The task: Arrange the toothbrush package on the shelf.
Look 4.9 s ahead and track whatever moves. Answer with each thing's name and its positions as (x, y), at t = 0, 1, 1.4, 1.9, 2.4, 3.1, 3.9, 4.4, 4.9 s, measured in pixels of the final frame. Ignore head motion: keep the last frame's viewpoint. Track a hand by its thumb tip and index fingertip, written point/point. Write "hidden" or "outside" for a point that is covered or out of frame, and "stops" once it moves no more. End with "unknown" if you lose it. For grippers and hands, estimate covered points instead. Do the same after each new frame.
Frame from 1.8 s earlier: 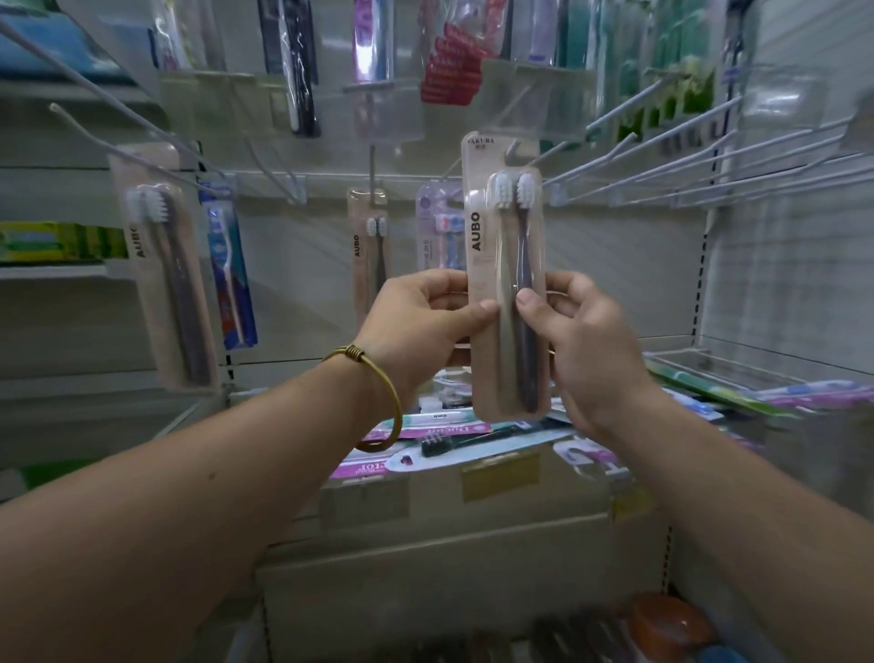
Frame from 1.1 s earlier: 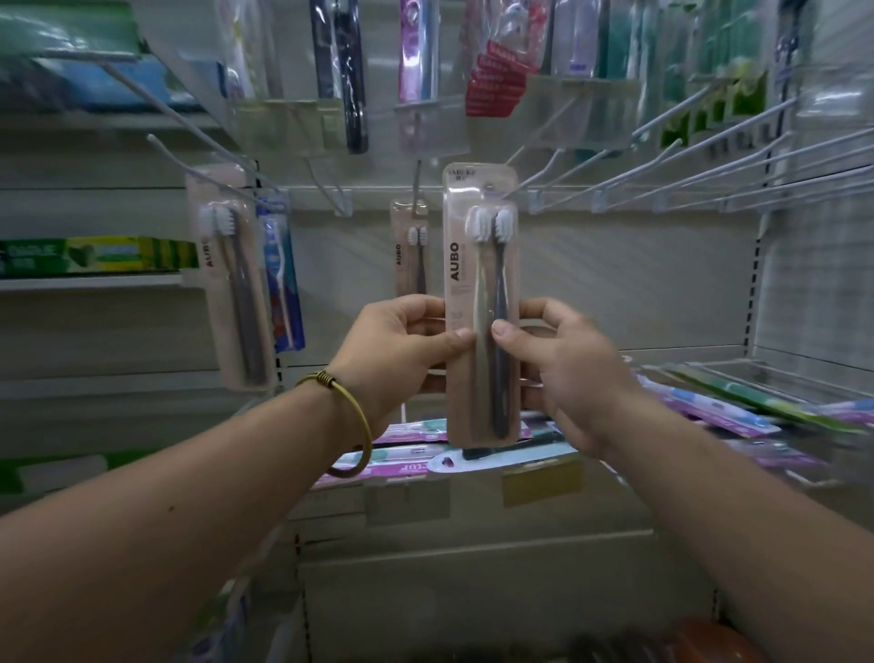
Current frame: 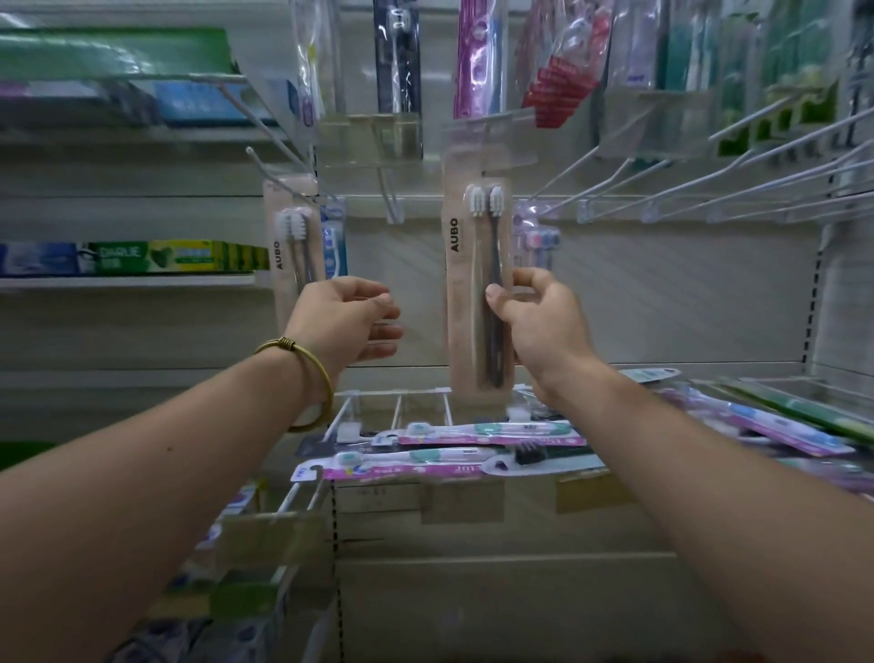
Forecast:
beige AUBO twin toothbrush pack: (294, 253) (294, 253) (294, 253) (294, 253) (288, 282) (233, 262) (459, 321) (483, 283) (472, 280)
left hand: (387, 296)/(391, 294) (435, 323)/(427, 308) (358, 316)/(359, 307) (276, 321)/(272, 313) (280, 322)/(262, 315) (216, 337)/(231, 316) (432, 366)/(451, 355) (460, 323)/(477, 312) (455, 316)/(467, 305)
right hand: (490, 282)/(494, 274) (473, 292)/(468, 310) (490, 294)/(491, 311) (327, 323)/(343, 324) (320, 348)/(308, 332) (294, 359)/(273, 334) (488, 391)/(475, 347) (511, 348)/(502, 307) (505, 339)/(491, 301)

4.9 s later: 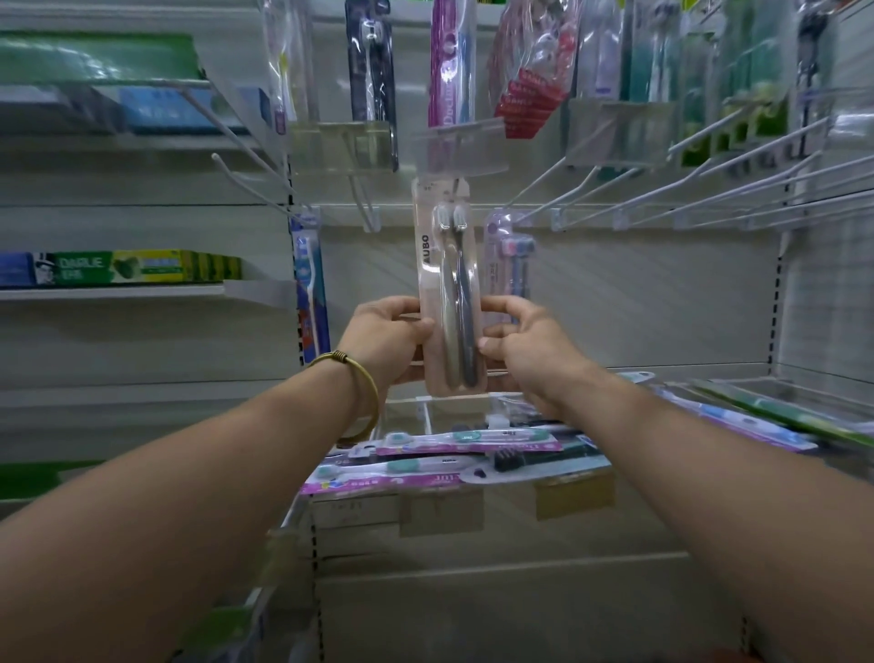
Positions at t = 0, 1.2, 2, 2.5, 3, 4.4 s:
left hand: (431, 323)/(443, 312) (408, 348)/(402, 336) (428, 340)/(434, 337) (454, 333)/(465, 360) (460, 316)/(488, 360) (709, 351)/(732, 379)
right hand: (481, 346)/(467, 308) (494, 353)/(485, 362) (502, 351)/(498, 362) (533, 329)/(530, 379) (580, 313)/(555, 397) (767, 409)/(790, 410)

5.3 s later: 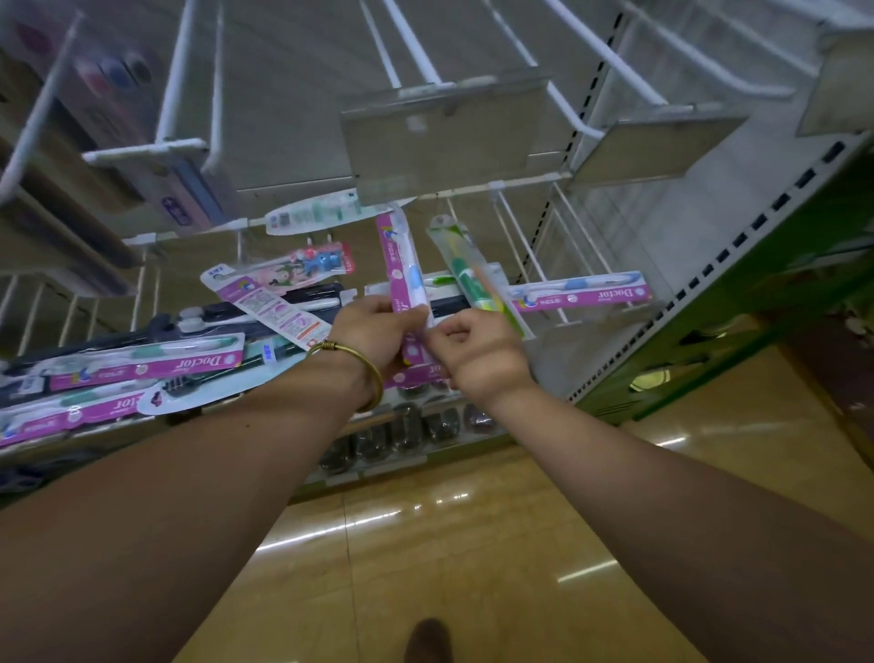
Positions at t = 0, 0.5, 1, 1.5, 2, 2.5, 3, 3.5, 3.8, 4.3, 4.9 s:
pink Doctor pack with blue toothbrush: (404, 280) (397, 301) (383, 311) (366, 325) (311, 430) (236, 431) outside outside outside outside outside
green pack with orange toothbrush: (477, 276) (478, 284) (475, 285) (452, 296) (416, 448) (430, 539) outside outside outside outside outside
left hand: (428, 312)/(421, 313) (421, 330)/(413, 315) (400, 352)/(400, 326) (387, 382)/(381, 343) (319, 545)/(326, 489) outside unknown
right hand: (422, 328)/(430, 348) (488, 276)/(500, 282) (475, 320)/(501, 311) (461, 352)/(472, 332) (403, 573)/(406, 486) outside unknown

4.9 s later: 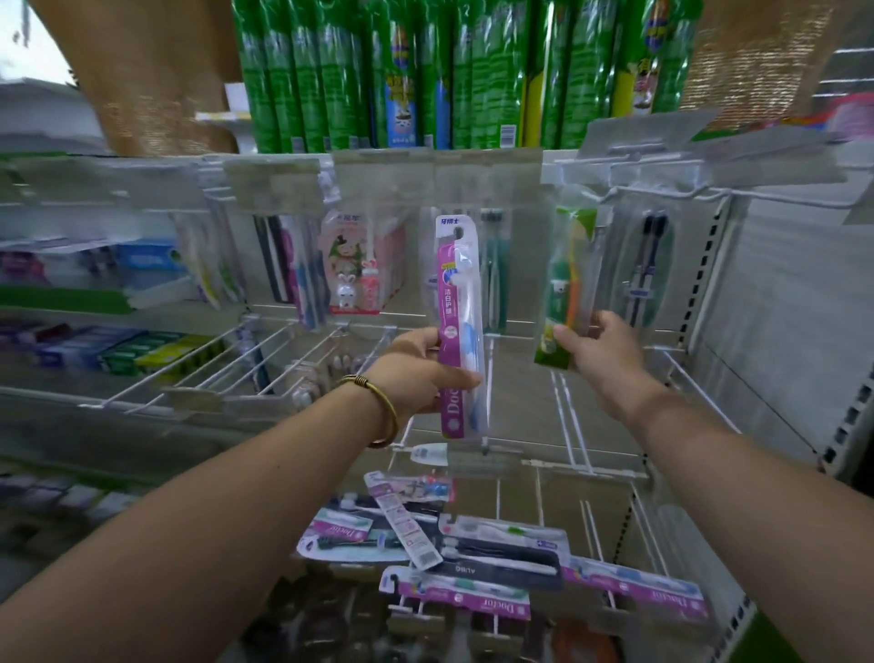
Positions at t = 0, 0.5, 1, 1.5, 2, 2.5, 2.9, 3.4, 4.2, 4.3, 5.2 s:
pink Doctor pack with blue toothbrush: (460, 325) (370, 349) (144, 359) (70, 347) (102, 341) (146, 297) (204, 278) (256, 258) (213, 275) (213, 275) hidden
left hand: (476, 383)/(472, 352) (402, 408)/(397, 376) (209, 422)/(222, 382) (127, 395)/(133, 372) (136, 397)/(159, 364) (170, 342)/(183, 322) (220, 335)/(235, 307) (255, 317)/(272, 288) (187, 386)/(198, 371) (180, 407)/(192, 395) (298, 507)/(303, 525)
right hand: (549, 325)/(564, 320) (498, 336)/(506, 348) (212, 374)/(227, 380) (144, 371)/(144, 366) (172, 367)/(181, 363) (205, 322)/(204, 318) (248, 304)/(241, 302) (287, 288)/(287, 281) (218, 355)/(211, 376) (207, 381)/(196, 403) (362, 512)/(365, 543)

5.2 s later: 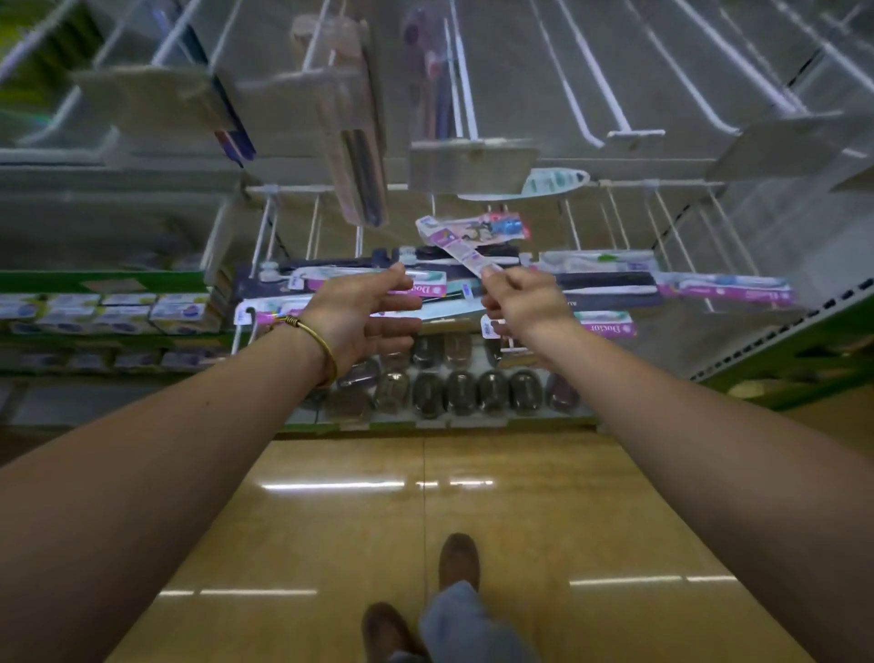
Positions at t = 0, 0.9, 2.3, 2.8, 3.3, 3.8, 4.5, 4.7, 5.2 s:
pink Doctor pack with green toothbrush: (462, 252) (469, 254) (345, 313) (314, 310) (314, 309) (333, 309) (329, 356) (320, 387) (279, 415)
pink Doctor pack with green toothbrush: (376, 280) (376, 280) (376, 280) (376, 280) (357, 282) (383, 263) (409, 331) (408, 363) (383, 404)
left hand: (404, 267)/(415, 289) (431, 273)/(438, 288) (368, 328)/(358, 323) (337, 323)/(328, 317) (336, 320)/(325, 314) (353, 327)/(342, 316) (346, 392)/(336, 358) (338, 431)/(331, 388) (293, 496)/(291, 399)
right hand: (483, 261)/(485, 296) (501, 283)/(492, 273) (416, 277)/(414, 274) (397, 274)/(405, 264) (405, 271)/(404, 260) (412, 281)/(406, 250) (423, 379)/(414, 337) (422, 417)/(416, 368) (411, 474)/(416, 395)

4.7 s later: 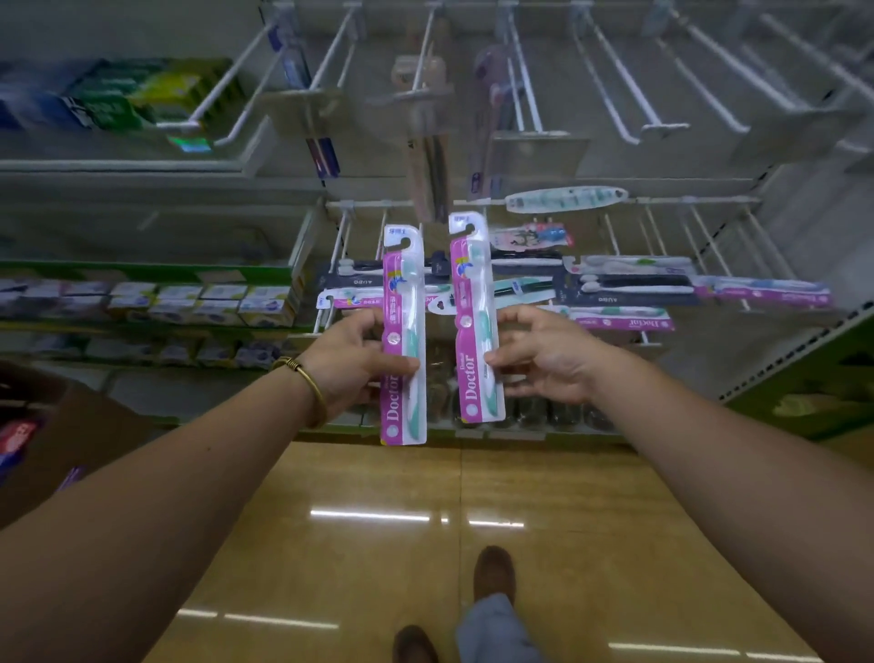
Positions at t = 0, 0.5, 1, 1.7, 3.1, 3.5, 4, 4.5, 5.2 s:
pink Doctor pack with green toothbrush: (403, 335) (392, 322) (346, 118) outside outside outside outside outside outside
pink Doctor pack with green toothbrush: (475, 317) (477, 302) (512, 48) outside outside outside hidden hidden hidden
left hand: (418, 368)/(412, 336) (406, 372)/(405, 307) (378, 205)/(364, 116) (298, 51)/outside outside outside outside outside outside
right hand: (485, 363)/(480, 327) (491, 366)/(495, 311) (508, 172)/(525, 90) outside outside outside outside outside outside

